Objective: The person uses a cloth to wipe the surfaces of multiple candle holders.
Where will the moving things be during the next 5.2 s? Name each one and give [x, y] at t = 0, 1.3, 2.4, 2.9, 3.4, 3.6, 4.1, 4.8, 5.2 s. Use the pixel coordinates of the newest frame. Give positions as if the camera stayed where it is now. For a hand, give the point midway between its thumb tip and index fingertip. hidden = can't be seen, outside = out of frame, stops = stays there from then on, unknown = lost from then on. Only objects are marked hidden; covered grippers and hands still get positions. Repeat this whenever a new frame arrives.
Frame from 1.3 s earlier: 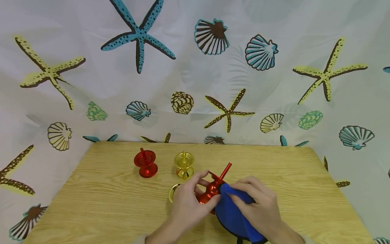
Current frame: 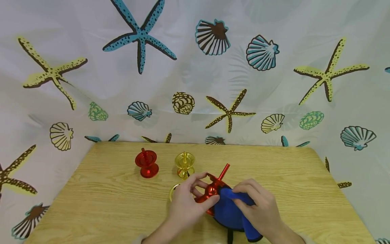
red metallic candle holder: [212, 190] [212, 196] [211, 189] [217, 197] [223, 203] [223, 204] [220, 204] [217, 199] [218, 200]
blue cloth with black trim: [234, 211] [233, 222] [242, 211] [249, 200] [245, 203] [245, 205] [241, 201] [236, 187] [238, 198]
left hand: [202, 178] [203, 185] [203, 184] [205, 191] [212, 195] [212, 196] [209, 196] [206, 192] [207, 193]
right hand: [217, 187] [208, 188] [230, 181] [236, 171] [223, 176] [219, 178] [213, 195] [212, 205] [210, 189]

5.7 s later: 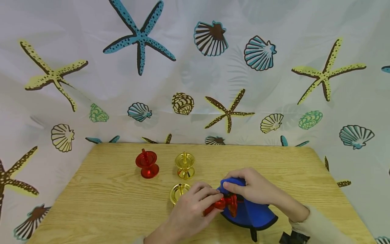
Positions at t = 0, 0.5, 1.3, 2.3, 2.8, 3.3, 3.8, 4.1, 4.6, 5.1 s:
red metallic candle holder: [222, 203] [220, 202] [214, 196] [214, 196] [210, 185] [207, 177] [212, 181] [214, 185] [217, 188] [219, 191]
blue cloth with black trim: [249, 209] [242, 205] [230, 183] [242, 202] [242, 195] [232, 202] [231, 208] [233, 206] [236, 207] [237, 214]
left hand: [210, 195] [209, 195] [205, 189] [204, 191] [201, 180] [199, 171] [203, 175] [201, 171] [203, 174] [208, 178]
right hand: [210, 180] [210, 182] [211, 196] [219, 172] [227, 164] [222, 171] [220, 174] [221, 173] [220, 172] [217, 182]

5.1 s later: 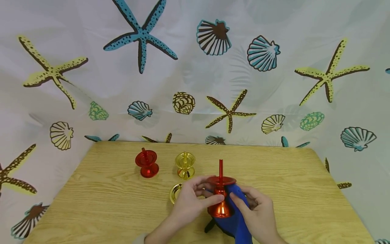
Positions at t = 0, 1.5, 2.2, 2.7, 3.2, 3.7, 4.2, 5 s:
right hand: [218, 183] [222, 183] [222, 182] [225, 186] [223, 190] [224, 182] [222, 186] [223, 186]

